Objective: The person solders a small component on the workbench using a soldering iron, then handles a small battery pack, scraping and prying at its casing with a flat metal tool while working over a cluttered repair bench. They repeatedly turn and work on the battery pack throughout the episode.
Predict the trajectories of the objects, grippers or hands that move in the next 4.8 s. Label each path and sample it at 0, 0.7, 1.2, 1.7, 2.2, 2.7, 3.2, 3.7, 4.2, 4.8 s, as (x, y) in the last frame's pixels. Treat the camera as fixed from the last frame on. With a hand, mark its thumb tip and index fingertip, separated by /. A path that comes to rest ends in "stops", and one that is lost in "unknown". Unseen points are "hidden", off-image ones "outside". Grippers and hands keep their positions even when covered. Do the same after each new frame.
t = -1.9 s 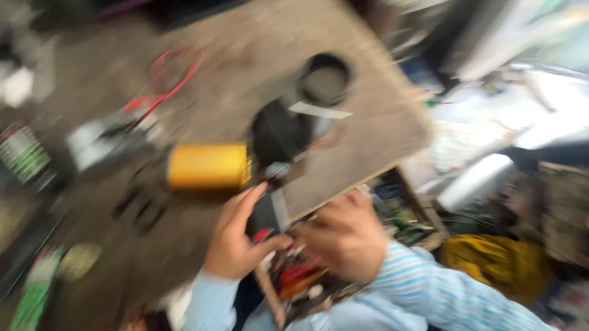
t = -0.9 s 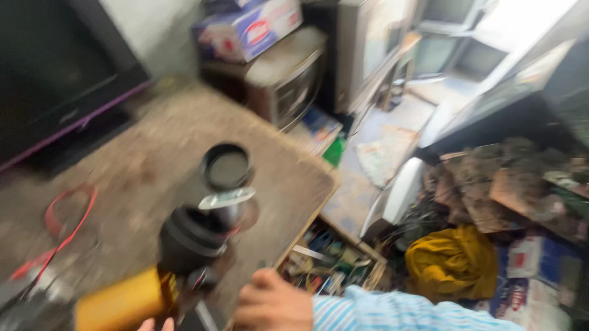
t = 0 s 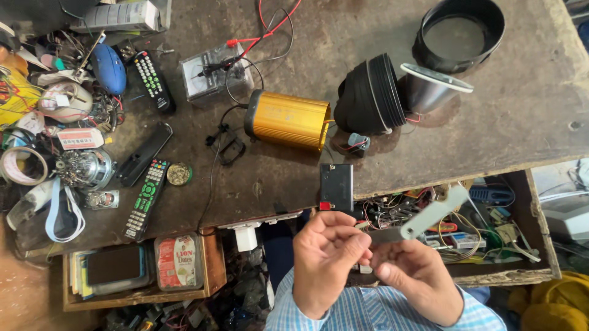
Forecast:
flat metal blade tool with grey handle: (416, 223) (431, 203) (450, 206) (451, 205) (458, 215) (438, 225) (434, 231) (439, 211) (428, 239) (425, 231)
left hand: (363, 236)/(353, 221) (353, 218)/(325, 150) (371, 199)/(323, 164) (367, 207)/(334, 160) stops
right hand: (385, 265)/(377, 246) (392, 212)/(399, 197) (403, 209)/(415, 195) (411, 218)/(428, 199) (404, 217)/(421, 205) (395, 221)/(411, 209) (387, 222)/(405, 214) (395, 211)/(411, 200) (383, 222)/(407, 215) (387, 220)/(410, 214)

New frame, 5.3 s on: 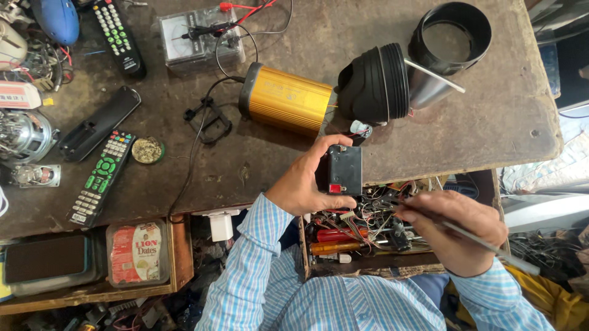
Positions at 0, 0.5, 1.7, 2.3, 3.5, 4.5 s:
flat metal blade tool with grey handle: (457, 230) (410, 277) (409, 225) (395, 213) (397, 211) (389, 206)
left hand: (357, 208)/(348, 139) (360, 234)/(361, 231) (358, 188)/(339, 134) (362, 184)/(331, 137) stops
right hand: (411, 214)/(424, 195) (401, 256)/(390, 238) (393, 215)/(387, 217) (384, 209)/(381, 205) (369, 215)/(364, 196) (364, 207)/(362, 193)

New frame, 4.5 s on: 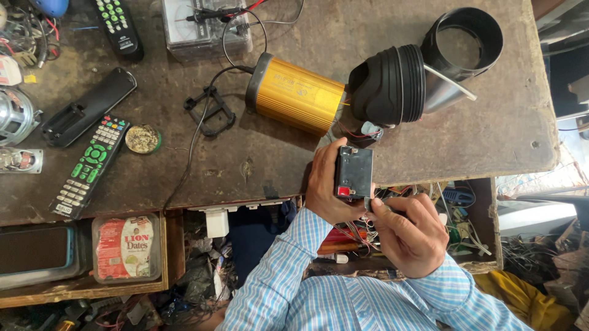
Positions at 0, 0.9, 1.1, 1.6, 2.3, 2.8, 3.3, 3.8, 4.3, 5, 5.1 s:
small black battery pack with red terminal: (353, 173) (355, 176) (355, 177) (354, 175) (362, 186) stops
flat metal blade tool with grey handle: (401, 211) (420, 212) (432, 221) (409, 208) (419, 200) (412, 196) (418, 218) (409, 187) (433, 199) (428, 202) (427, 202)
left hand: (373, 189)/(340, 139) (354, 202)/(371, 153) (353, 203)/(373, 155) (353, 203)/(379, 166) (346, 208)/(377, 166) (378, 215)/(356, 167) stops
right hand: (373, 211)/(375, 197) (383, 215)/(380, 201) (382, 219)/(378, 203) (379, 214)/(377, 198) (389, 211)/(387, 193) (407, 186)/(400, 187) (399, 180)/(391, 187) (392, 178)/(393, 177) (399, 173)/(388, 177) (395, 174)/(382, 178) (395, 174)/(382, 179)

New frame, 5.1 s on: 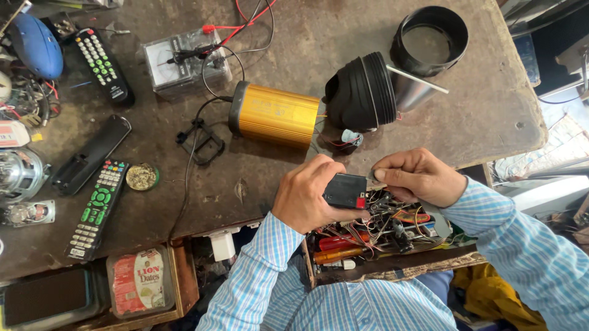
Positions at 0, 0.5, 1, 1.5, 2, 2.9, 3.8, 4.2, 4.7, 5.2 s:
small black battery pack with red terminal: (345, 191) (345, 191) (344, 191) (336, 185) (338, 181) (340, 181) (338, 180) (332, 184) stops
flat metal blade tool with grey handle: (417, 199) (417, 195) (422, 209) (414, 206) (395, 194) (387, 192) (394, 181) (382, 190) (379, 201) (382, 192)
left hand: (367, 215)/(340, 176) (367, 215)/(341, 175) (374, 209)/(326, 155) (356, 210)/(324, 160) (353, 209)/(328, 157) (347, 209)/(327, 157) (350, 210)/(330, 155) (339, 221)/(335, 157) (355, 203)/(323, 149) (347, 198)/(323, 153)
right hand: (381, 176)/(371, 182) (377, 173)/(369, 183) (398, 171)/(389, 181) (399, 212)/(388, 196) (386, 216)/(374, 199) (375, 212)/(359, 196) (369, 204)/(374, 187) (365, 210)/(365, 180) (358, 212)/(361, 186) (358, 202)/(362, 181)

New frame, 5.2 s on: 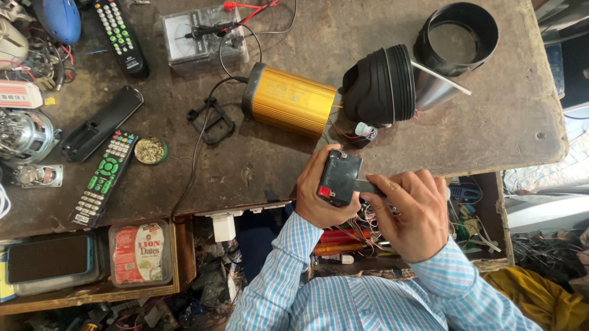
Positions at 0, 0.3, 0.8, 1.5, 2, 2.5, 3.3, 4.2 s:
small black battery pack with red terminal: (339, 177) (338, 177) (353, 195) (343, 172) (342, 172) (345, 175) stops
flat metal blade tool with grey handle: (391, 188) (394, 179) (400, 146) (395, 217) (429, 156) (430, 144) stops
left hand: (354, 192)/(335, 143) (353, 190)/(334, 143) (365, 203)/(350, 162) (375, 192)/(331, 140) (374, 198)/(329, 145) (373, 193)/(325, 150) stops
right hand: (365, 197)/(372, 176) (369, 194)/(373, 173) (380, 156)/(387, 140) (389, 222)/(389, 207) (423, 168)/(417, 146) (359, 209)/(370, 170) (359, 210)/(365, 175) (378, 216)/(373, 185)

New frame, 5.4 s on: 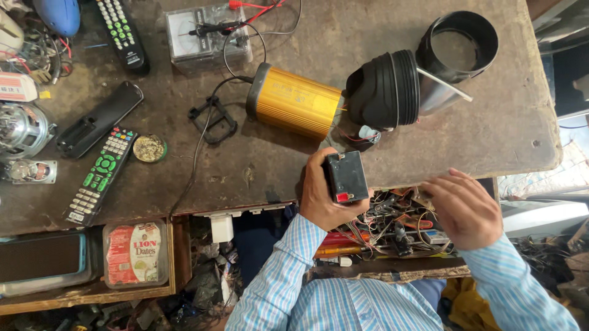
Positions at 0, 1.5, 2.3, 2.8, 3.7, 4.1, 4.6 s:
flat metal blade tool with grey handle: (437, 194) (403, 222) (401, 214) (401, 214) (402, 214) (399, 211) (410, 211)
left hand: (369, 194)/(332, 151) (366, 199)/(337, 152) (365, 202)/(337, 152) (366, 204)/(336, 152) (367, 202)/(336, 151) (369, 202)/(336, 151) (362, 211)/(338, 142)
right hand: (431, 192)/(425, 180) (389, 203)/(385, 186) (380, 225)/(376, 205) (381, 224)/(376, 204) (374, 217)/(371, 205) (377, 215)/(372, 202) (379, 219)/(375, 202)

